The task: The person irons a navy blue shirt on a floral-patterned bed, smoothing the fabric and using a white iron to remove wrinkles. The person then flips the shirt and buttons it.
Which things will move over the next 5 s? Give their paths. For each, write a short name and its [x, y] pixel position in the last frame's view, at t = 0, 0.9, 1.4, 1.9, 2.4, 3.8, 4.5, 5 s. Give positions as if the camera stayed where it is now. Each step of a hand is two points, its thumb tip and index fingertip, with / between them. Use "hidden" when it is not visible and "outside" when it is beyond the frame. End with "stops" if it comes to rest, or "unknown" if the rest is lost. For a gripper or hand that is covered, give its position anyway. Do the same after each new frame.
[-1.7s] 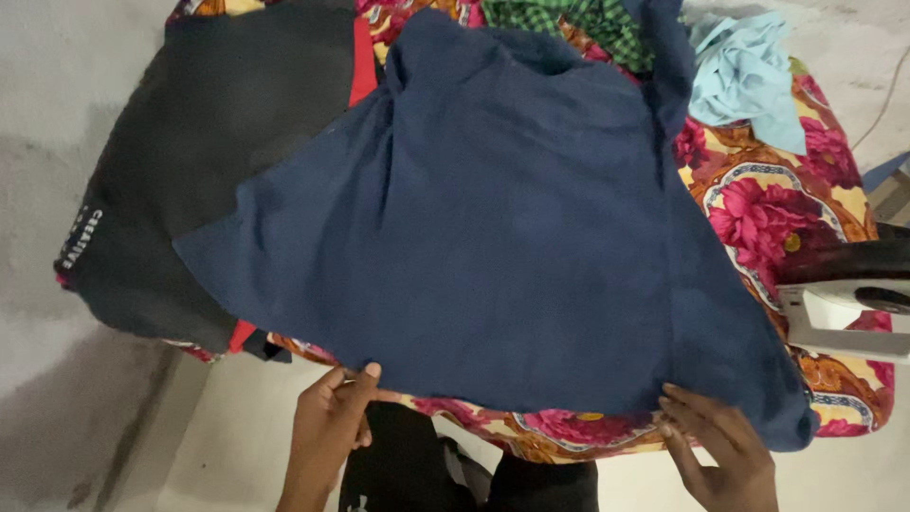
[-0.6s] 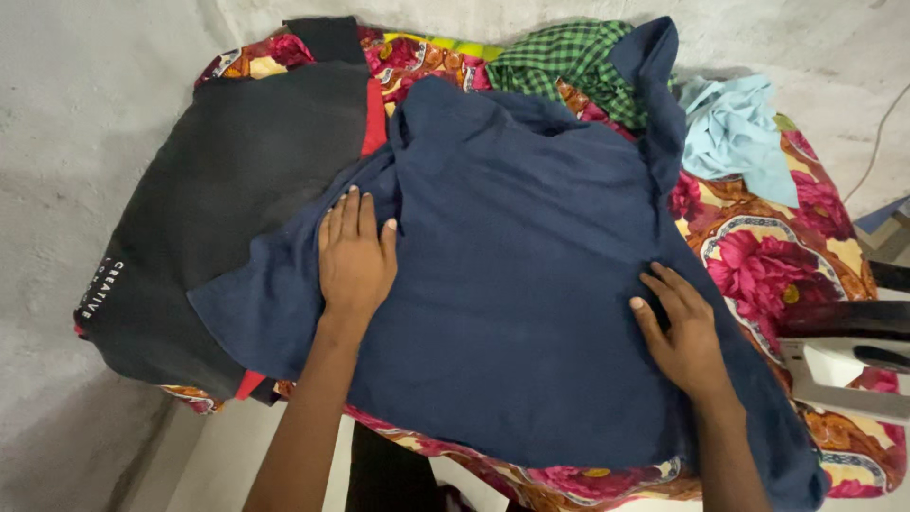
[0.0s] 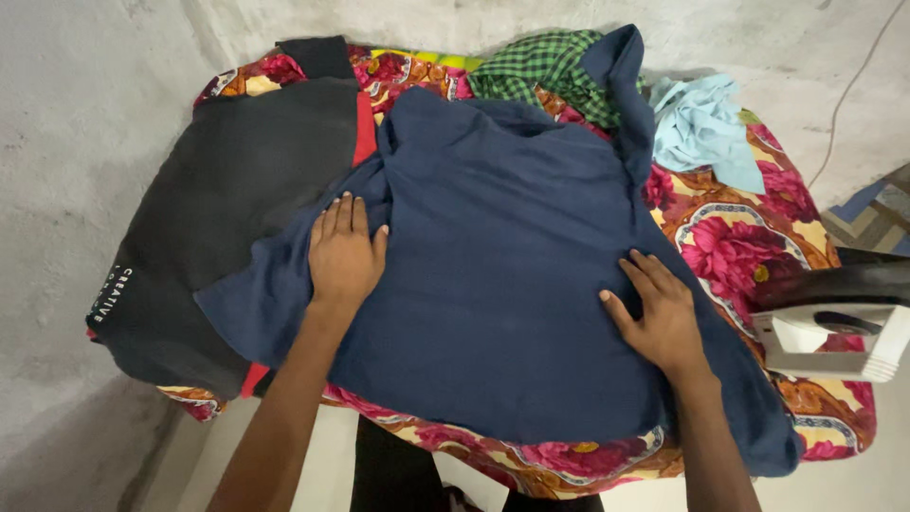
white clothes iron: [832, 324] [832, 324] [832, 324] [832, 324] [832, 324] [653, 366] [558, 311] [535, 268]
navy blue shirt: [500, 273] [498, 255] stops
left hand: [384, 229]/[356, 198] [466, 353]/[438, 277] [468, 357]/[441, 277] [484, 362]/[456, 284] [682, 440]/[664, 341] [524, 359]/[494, 267] [513, 356]/[473, 260] [514, 359]/[474, 262]
right hand: [607, 297]/[627, 262] [514, 368]/[537, 305] [596, 340]/[623, 293] [613, 354]/[641, 314] [679, 432]/[704, 395] [658, 339]/[667, 307] [557, 282]/[586, 280] [529, 222]/[556, 224]

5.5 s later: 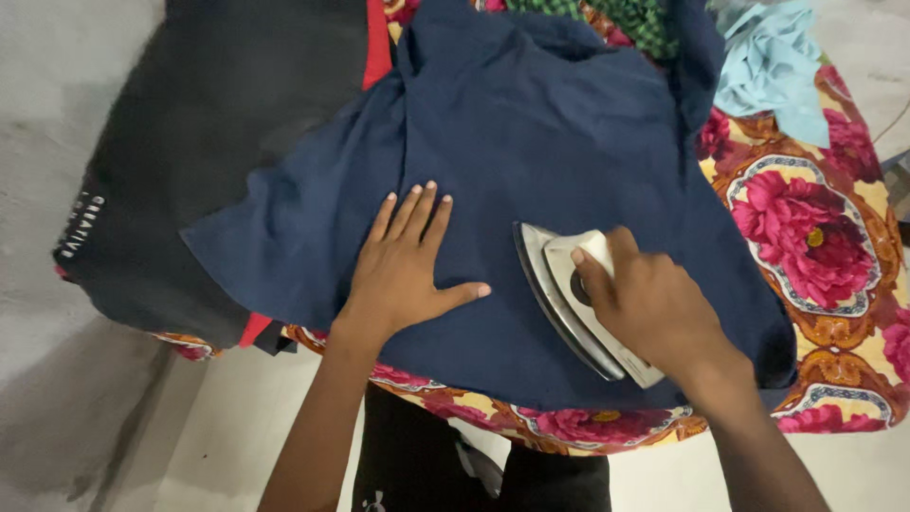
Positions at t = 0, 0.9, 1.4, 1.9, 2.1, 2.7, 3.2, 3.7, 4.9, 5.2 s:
white clothes iron: [586, 296] [502, 216] [515, 264] [527, 299] [507, 276] [475, 259] [463, 320] [442, 323] [536, 315] [532, 257]
left hand: [486, 292]/[443, 199] [484, 282]/[435, 185] [419, 246]/[401, 200] [407, 247]/[403, 201] [406, 249]/[401, 201] [401, 247]/[402, 198] [388, 232]/[396, 191] [391, 229]/[400, 188] [415, 253]/[408, 203] [416, 249]/[408, 199]
right hand: [584, 259]/[618, 264] [491, 167]/[524, 177] [503, 221]/[539, 224] [518, 279]/[555, 272] [504, 252]/[541, 256] [461, 215]/[498, 218] [460, 309]/[493, 295] [439, 321]/[467, 300] [533, 283]/[567, 285] [526, 212]/[558, 213]

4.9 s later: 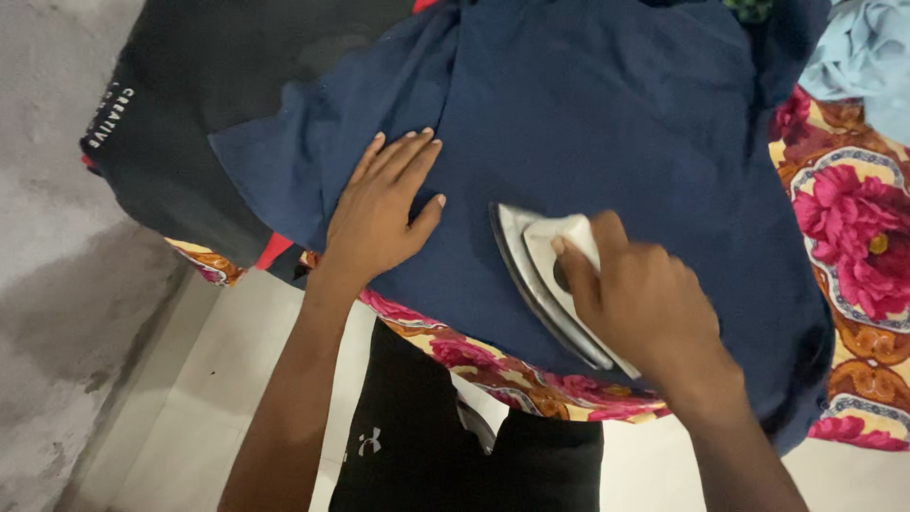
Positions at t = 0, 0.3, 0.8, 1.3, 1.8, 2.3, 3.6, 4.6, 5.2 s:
white clothes iron: [563, 284] [567, 219] [571, 188] [634, 249] [645, 241] [623, 142] [681, 176] [745, 212] [758, 309]
left hand: [438, 200]/[435, 142] [439, 196]/[436, 138] [438, 195]/[435, 144] [508, 214]/[519, 159] [573, 240]/[575, 172] [573, 242]/[569, 177] [571, 243]/[572, 182] [569, 245]/[572, 189] [567, 246]/[567, 190]
right hand: [566, 249]/[603, 256] [569, 166]/[606, 172] [579, 127]/[614, 133] [648, 212]/[687, 177] [675, 260]/[689, 206] [645, 150]/[669, 94] [695, 186]/[741, 133] [755, 220]/[813, 181] [764, 330]/[826, 287]

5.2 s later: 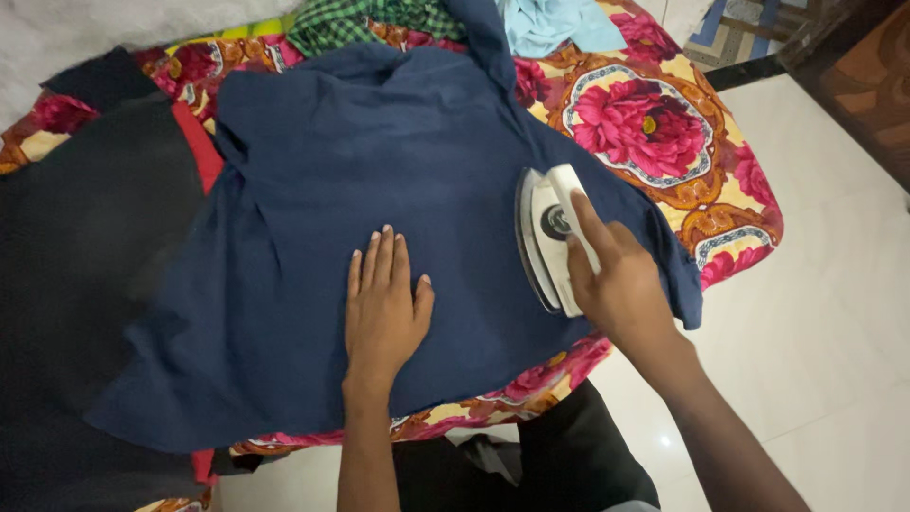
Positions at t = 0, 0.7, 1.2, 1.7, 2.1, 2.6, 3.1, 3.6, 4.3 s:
white clothes iron: [556, 236] [603, 305] [466, 267] [358, 233] [316, 199] [331, 277] [298, 228] [326, 236] [305, 205]
left hand: [422, 279]/[394, 239] [421, 280]/[396, 238] [389, 262]/[366, 229] [310, 268]/[300, 237] [307, 270]/[295, 239] [296, 271]/[283, 240] [301, 269]/[285, 239] [311, 269]/[292, 244] [321, 264]/[297, 243]
right hand: [571, 246]/[577, 195] [626, 329]/[631, 277] [488, 275]/[483, 227] [376, 226]/[360, 183] [323, 189]/[312, 147] [351, 275]/[328, 234] [312, 221]/[290, 179] [340, 229]/[320, 183] [319, 198]/[297, 154]

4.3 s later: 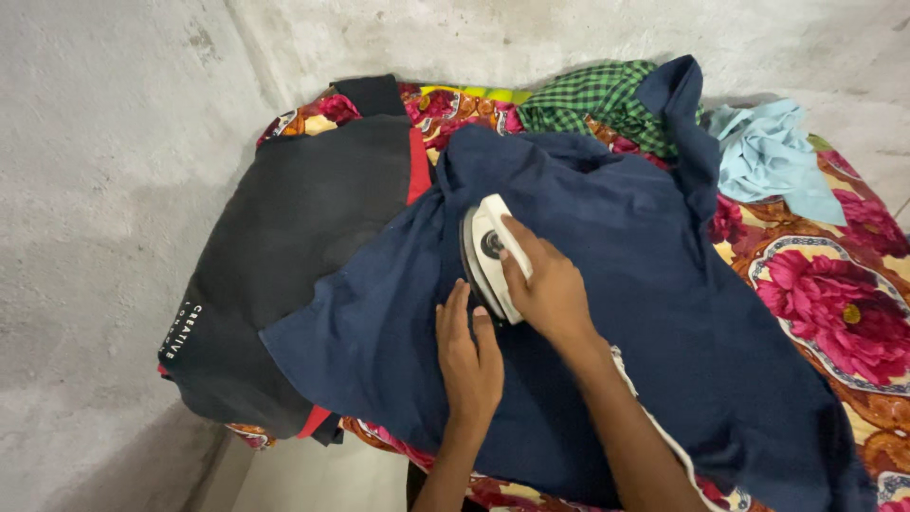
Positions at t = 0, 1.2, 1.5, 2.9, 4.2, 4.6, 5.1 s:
white clothes iron: [492, 256] [508, 246] [514, 248] [644, 292] [613, 431] [519, 447] [452, 440]
left hand: [479, 309]/[464, 282] [500, 321]/[479, 290] [501, 326]/[479, 293] [496, 337]/[480, 302] [433, 358]/[439, 330] [420, 361]/[431, 333] [411, 357]/[428, 329]
right hand: [505, 255]/[506, 214] [519, 245]/[524, 209] [523, 248]/[528, 209] [657, 292]/[678, 256] [657, 465]/[653, 414] [556, 488]/[550, 436] [452, 505]/[451, 446]

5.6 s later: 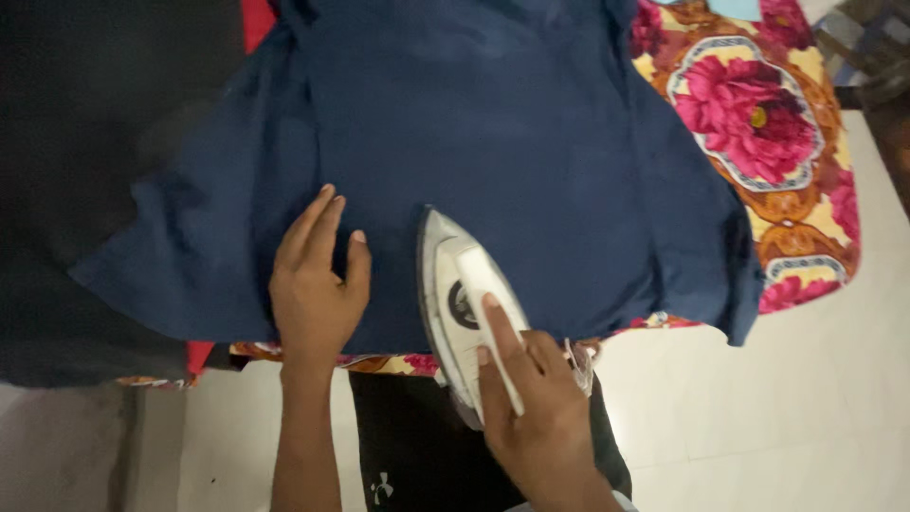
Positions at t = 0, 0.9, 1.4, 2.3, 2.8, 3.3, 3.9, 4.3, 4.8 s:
white clothes iron: [469, 310] [633, 288] [628, 288] [583, 293] [599, 289] [671, 269] [688, 297] [655, 274] [777, 223]
left hand: [354, 234]/[337, 199] [619, 348]/[582, 271] [631, 336]/[622, 266] [529, 317]/[561, 274] [578, 333]/[579, 277] [677, 308]/[664, 251] [698, 349]/[687, 292] [690, 253]/[651, 228] [833, 244]/[782, 189]
right hand: [484, 358]/[492, 301] [665, 342]/[694, 288] [670, 324]/[682, 312] [671, 324]/[671, 321] [671, 326]/[672, 325] [670, 330]/[672, 325] [675, 329]/[674, 326] [668, 340]/[668, 330] [719, 375]/[725, 363]

